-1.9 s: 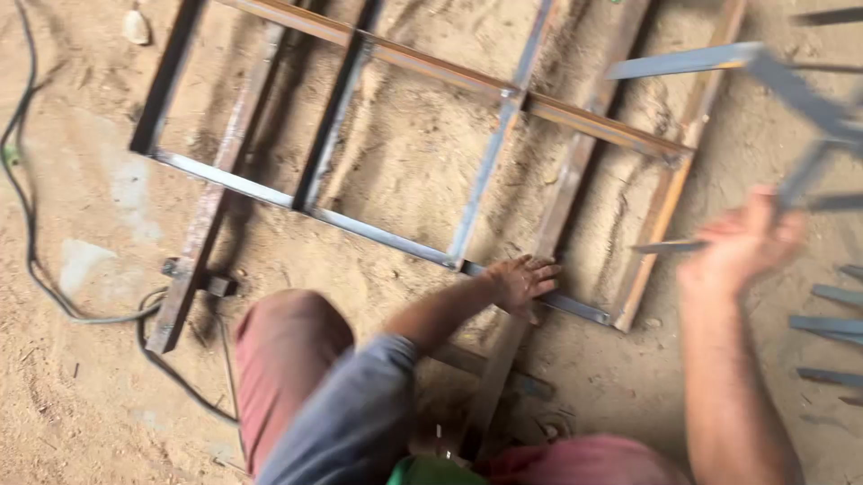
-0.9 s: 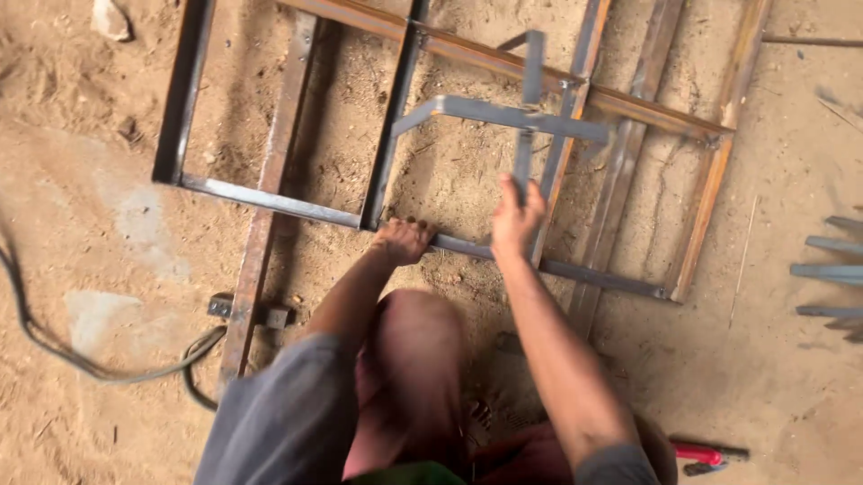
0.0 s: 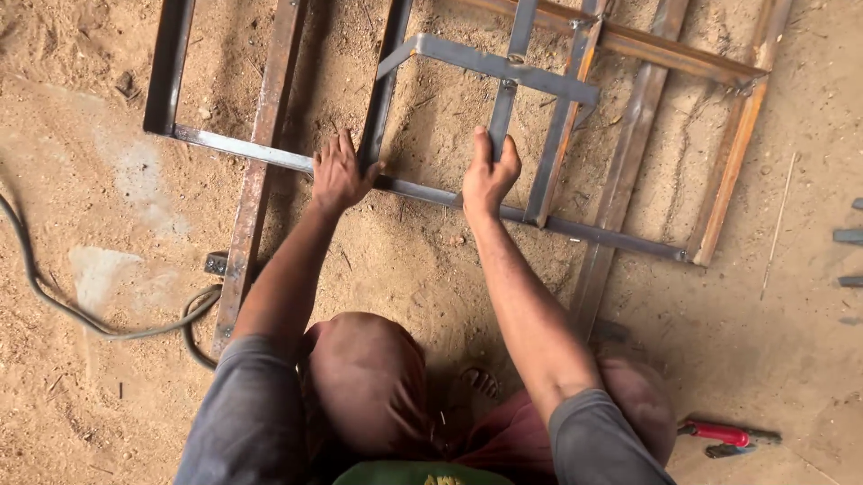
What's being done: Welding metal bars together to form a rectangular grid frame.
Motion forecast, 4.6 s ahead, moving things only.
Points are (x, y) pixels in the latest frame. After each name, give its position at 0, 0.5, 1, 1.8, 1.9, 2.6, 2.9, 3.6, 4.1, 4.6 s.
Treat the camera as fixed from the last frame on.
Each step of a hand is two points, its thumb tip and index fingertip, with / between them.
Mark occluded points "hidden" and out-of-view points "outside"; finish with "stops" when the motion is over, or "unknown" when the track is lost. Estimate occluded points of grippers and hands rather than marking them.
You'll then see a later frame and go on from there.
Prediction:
grey cross-shaped bent metal bracket: (512, 71) (504, 85) (501, 110) (499, 106) (496, 102) (489, 106) (489, 104) stops
left hand: (385, 166)/(342, 125) (380, 173)/(351, 136) (366, 157)/(333, 109) (365, 94)/(385, 62) (365, 92)/(383, 55) (381, 78)/(384, 50) (380, 76)/(391, 49) (370, 79)/(379, 58) (364, 82)/(381, 48) (366, 86)/(380, 55)
right hand: (482, 130)/(478, 140) (479, 139)/(481, 147) (621, 141)/(627, 132) (588, 101)/(581, 101) (584, 97)/(576, 105) (578, 109)/(571, 113) (576, 113)/(573, 111) (582, 107)/(575, 107) (583, 109)/(576, 110) (583, 122)/(589, 84)

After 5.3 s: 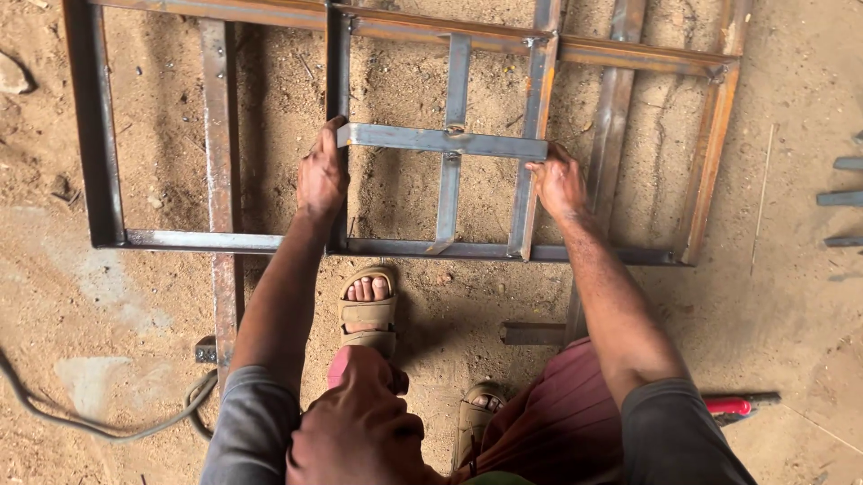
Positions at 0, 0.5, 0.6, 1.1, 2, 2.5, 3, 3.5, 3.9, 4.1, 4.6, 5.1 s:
grey cross-shaped bent metal bracket: (453, 141) (451, 138) (451, 134) (446, 133) (451, 137) (448, 129) (442, 126) (431, 132) (435, 138) (433, 138) (423, 135) (409, 127)
left hand: (320, 152)/(334, 116) (320, 129)/(327, 111) (319, 135)/(330, 114) (313, 142)/(324, 113) (313, 153)/(325, 115) (449, 199)/(444, 121) (443, 213)/(455, 105) (430, 198)/(444, 104) (425, 192)/(441, 110) (418, 172)/(443, 105) (411, 193)/(433, 100) (389, 163)/(420, 100)
right hand: (539, 163)/(533, 154) (536, 165)/(535, 155) (538, 165)/(536, 149) (537, 159)/(538, 144) (538, 158)/(535, 148) (520, 167)/(531, 153) (520, 155)/(528, 139) (711, 329)/(708, 334) (700, 394)/(713, 413) (681, 385)/(701, 410) unknown

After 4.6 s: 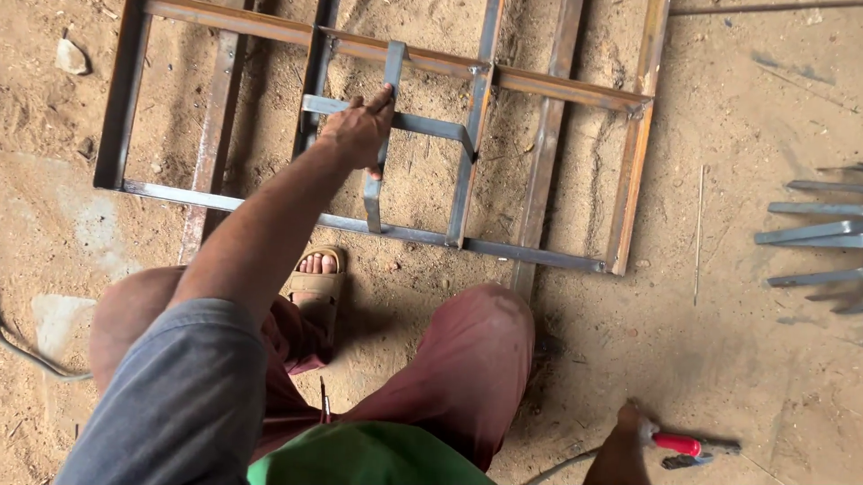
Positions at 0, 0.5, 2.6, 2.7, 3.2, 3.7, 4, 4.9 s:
grey cross-shaped bent metal bracket: (387, 119) (378, 113) (414, 121) (406, 134) stops
red welding electrode holder: (682, 441) (679, 443) hidden (798, 350) (526, 175) (526, 180) (539, 180) (529, 179)
left hand: (374, 163)/(397, 93) (360, 139)/(389, 94) (404, 176)/(420, 110) (397, 182)/(413, 111) (395, 182)/(413, 113) (394, 191)/(411, 113) (395, 191)/(411, 110) (400, 187)/(417, 114)

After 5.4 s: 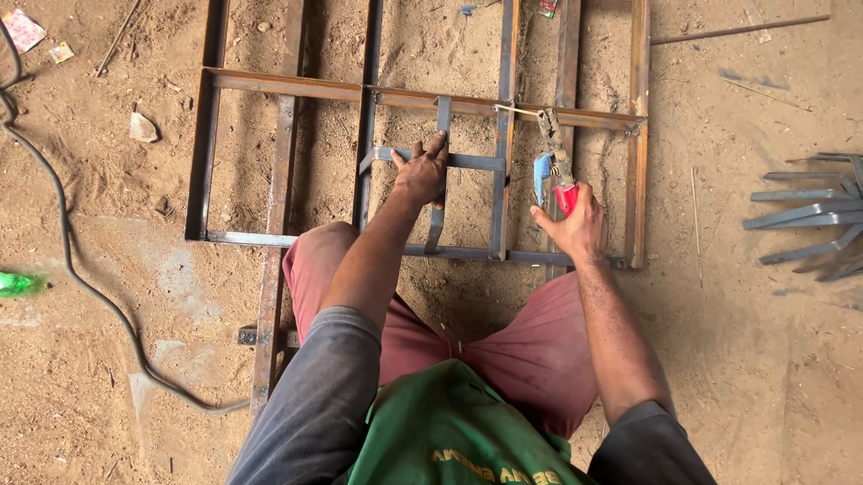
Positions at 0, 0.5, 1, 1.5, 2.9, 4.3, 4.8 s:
red welding electrode holder: (561, 185) (558, 187) (563, 186) (561, 188) (593, 179) (548, 173) (548, 174)
right hand: (536, 209)/(576, 187) (533, 212)/(576, 184) (535, 210)/(573, 189) (534, 211)/(571, 192) (572, 211)/(617, 167) (543, 203)/(553, 156) (541, 204)/(552, 156)

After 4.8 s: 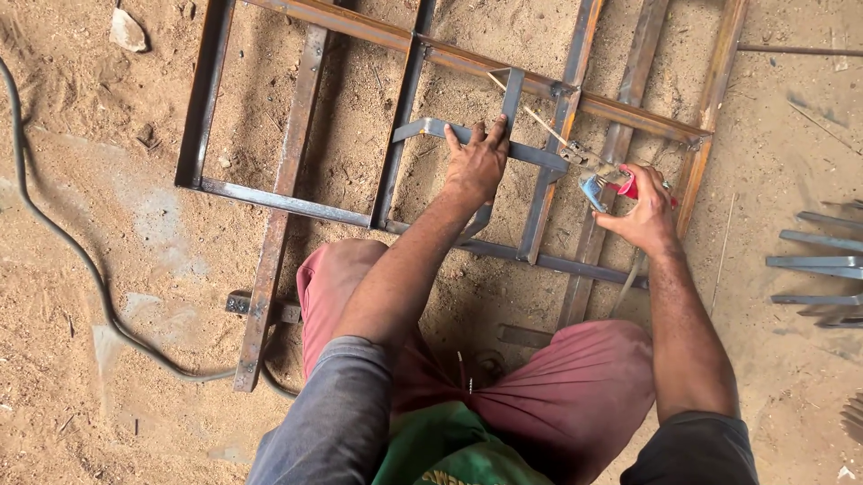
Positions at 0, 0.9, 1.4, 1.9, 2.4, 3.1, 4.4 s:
left hand: (484, 203)/(509, 127) (489, 172)/(509, 121) (482, 193)/(509, 123) (486, 196)/(508, 127) (493, 179)/(508, 132) (486, 181)/(508, 127) (490, 165)/(507, 121)

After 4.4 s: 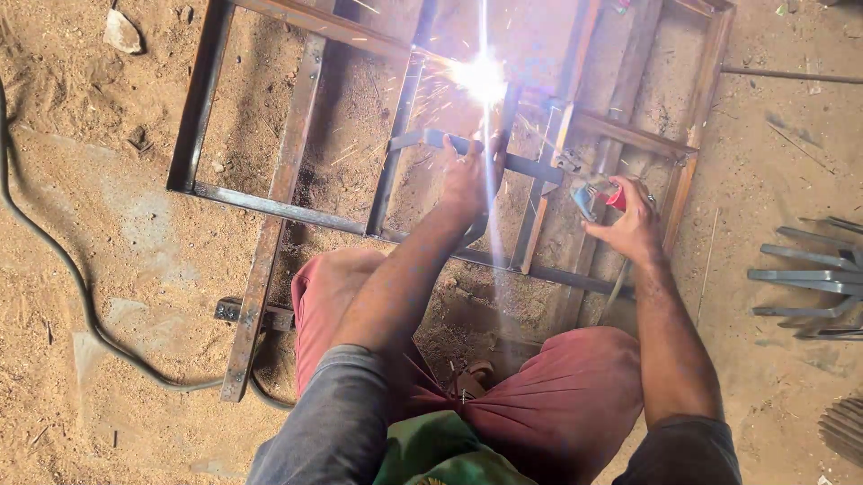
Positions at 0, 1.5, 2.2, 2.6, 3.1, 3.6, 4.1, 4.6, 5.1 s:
red welding electrode holder: (601, 193) (602, 193) (601, 194) (598, 192) (600, 190) (602, 191) (601, 189) (604, 192) (721, 228)
left hand: (485, 176)/(502, 133) (491, 182)/(499, 138) (484, 187)/(499, 140) (479, 195)/(502, 135) (482, 178)/(501, 131) (481, 189)/(500, 128) (480, 210)/(498, 129) (484, 193)/(497, 135) (478, 208)/(502, 145)
right hand: (584, 222)/(612, 177) (585, 225)/(613, 176) (586, 224)/(612, 178) (584, 223)/(609, 177) (584, 221)/(610, 177) (586, 221)/(612, 176) (587, 221)/(614, 177) (588, 220)/(616, 176) (743, 221)/(735, 209)

